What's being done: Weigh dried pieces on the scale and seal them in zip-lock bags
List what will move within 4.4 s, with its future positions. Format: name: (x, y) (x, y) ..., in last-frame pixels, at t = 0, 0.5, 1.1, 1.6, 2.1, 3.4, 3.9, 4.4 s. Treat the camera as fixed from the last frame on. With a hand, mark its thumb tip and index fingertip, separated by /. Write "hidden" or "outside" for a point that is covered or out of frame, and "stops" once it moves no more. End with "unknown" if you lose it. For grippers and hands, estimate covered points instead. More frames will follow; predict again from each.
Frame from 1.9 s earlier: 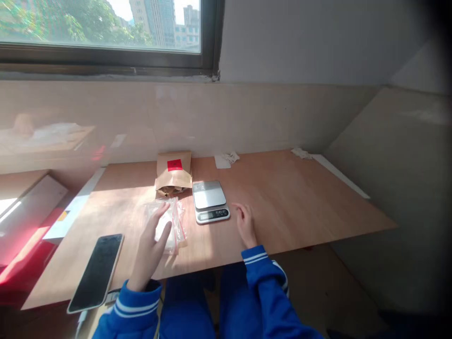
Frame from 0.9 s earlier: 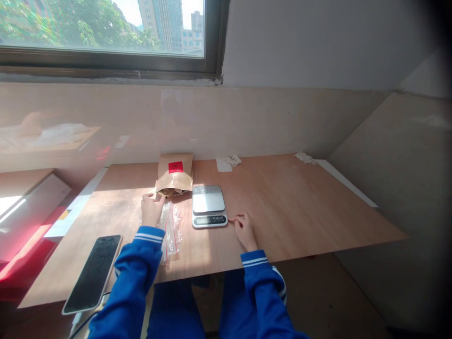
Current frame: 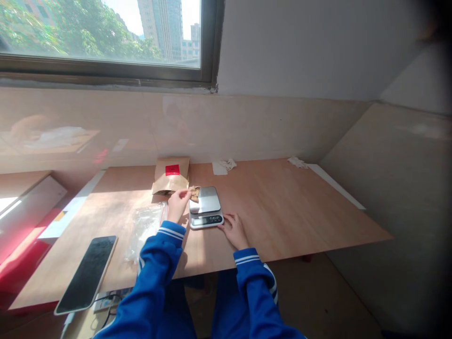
oblong dried brown piece: hidden hidden hidden hidden hidden hidden (204, 195) (216, 199)
left hand: (190, 191)/(189, 192) (188, 209)/(187, 204) (193, 210)/(192, 207) (169, 198)/(165, 192) (174, 192)/(165, 193) unknown
right hand: (220, 224)/(221, 215) (222, 223)/(222, 216) (224, 223)/(223, 216) (249, 210)/(245, 206) stops

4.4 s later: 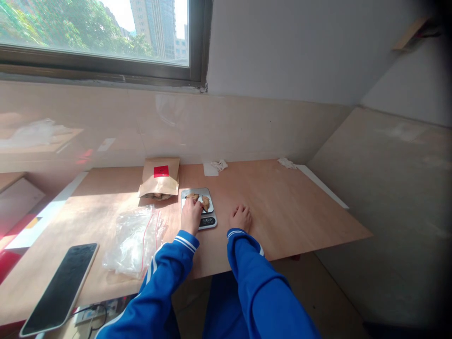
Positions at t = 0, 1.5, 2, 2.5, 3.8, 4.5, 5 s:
curled tan dried piece: hidden (168, 198) (190, 211) (195, 207) (191, 207) stops
left hand: (201, 208)/(203, 208) (171, 202)/(167, 202) (185, 215)/(190, 210) (187, 215)/(192, 203) (154, 231)/(153, 231) (146, 231)/(146, 235) (155, 228)/(154, 230)

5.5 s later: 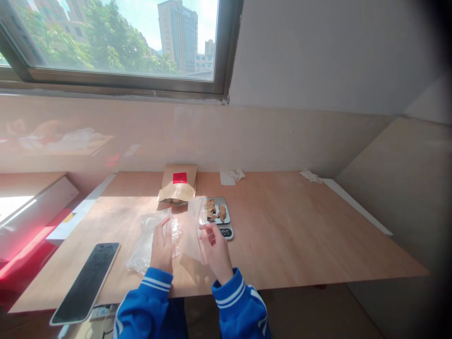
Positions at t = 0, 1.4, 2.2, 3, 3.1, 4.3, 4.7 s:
clear zip-lock bag with red strip: (195, 228) (189, 231) (188, 231) (186, 232) stops
triangular dried brown piece: (210, 204) (210, 204) (210, 204) hidden hidden (212, 195) (198, 209)
curled tan dried piece: (211, 215) (211, 215) (208, 214) (212, 205) (202, 205) hidden hidden
left hand: (169, 230)/(170, 219) (183, 228)/(180, 221) (182, 227)/(178, 218) (181, 229)/(178, 219) (182, 230)/(178, 219) (178, 227)/(174, 221) (174, 228)/(171, 224)
right hand: (203, 232)/(200, 231) (225, 216)/(227, 214) (215, 216)/(210, 210) (221, 210)/(218, 204) (211, 209)/(207, 203) (222, 201)/(219, 200) (209, 209)/(202, 205)

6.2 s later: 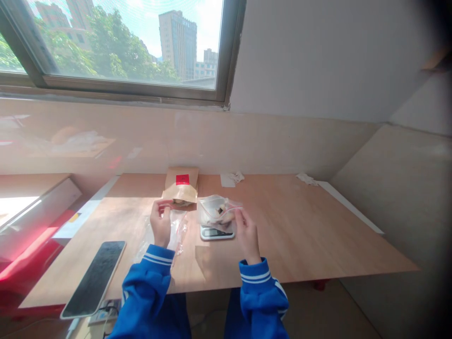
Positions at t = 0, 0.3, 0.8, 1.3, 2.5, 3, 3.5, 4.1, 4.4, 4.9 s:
clear zip-lock bag with red strip: (218, 214) (219, 222) (218, 234) (221, 236) (219, 247) (220, 245) (217, 243) (218, 245) stops
left hand: (171, 206)/(172, 201) (187, 212)/(196, 209) (200, 223)/(202, 222) (206, 228)/(210, 225) (195, 235)/(196, 233) (198, 236)/(198, 234) (196, 237)/(194, 235) (198, 239)/(196, 234) (201, 239)/(199, 235) (201, 237)/(202, 233)
right hand: (235, 213)/(227, 211) (238, 214)/(229, 217) (243, 222)/(232, 218) (244, 224)/(233, 223) (250, 231)/(242, 232) (251, 231)/(243, 229) (240, 232)/(239, 231) (236, 235)/(231, 230) (236, 234)/(231, 230) (240, 236)/(233, 231)

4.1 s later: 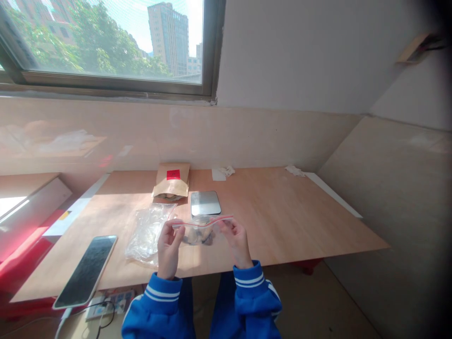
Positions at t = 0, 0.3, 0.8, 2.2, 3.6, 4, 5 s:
clear zip-lock bag with red strip: (203, 233) (202, 233) (204, 234) (203, 237) (201, 232) (203, 234) (248, 205)
left hand: (183, 228)/(182, 224) (186, 228)/(185, 224) (186, 226)/(188, 223) (197, 230)/(197, 232) (190, 216)/(198, 226) (182, 216)/(200, 229) (161, 199)/(163, 188)
right hand: (220, 223)/(216, 219) (220, 222)/(216, 219) (222, 223)/(217, 219) (211, 229)/(209, 228) (217, 217)/(202, 224) (225, 216)/(212, 221) (243, 208)/(253, 202)

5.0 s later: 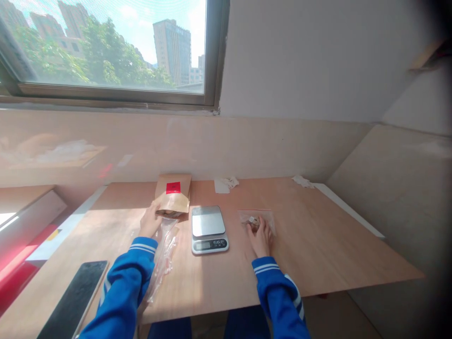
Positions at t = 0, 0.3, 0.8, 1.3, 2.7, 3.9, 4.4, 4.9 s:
left hand: (161, 216)/(162, 204) (160, 211)/(161, 199) (157, 200)/(160, 194) (164, 215)/(163, 211) (164, 217)/(163, 213) (158, 219)/(158, 215) stops
right hand: (251, 226)/(262, 218) (210, 224)/(205, 214) (163, 242)/(159, 243) (169, 218)/(174, 212) (210, 213)/(208, 208) (209, 232)/(207, 225) (184, 240)/(176, 229) (170, 230)/(170, 221)

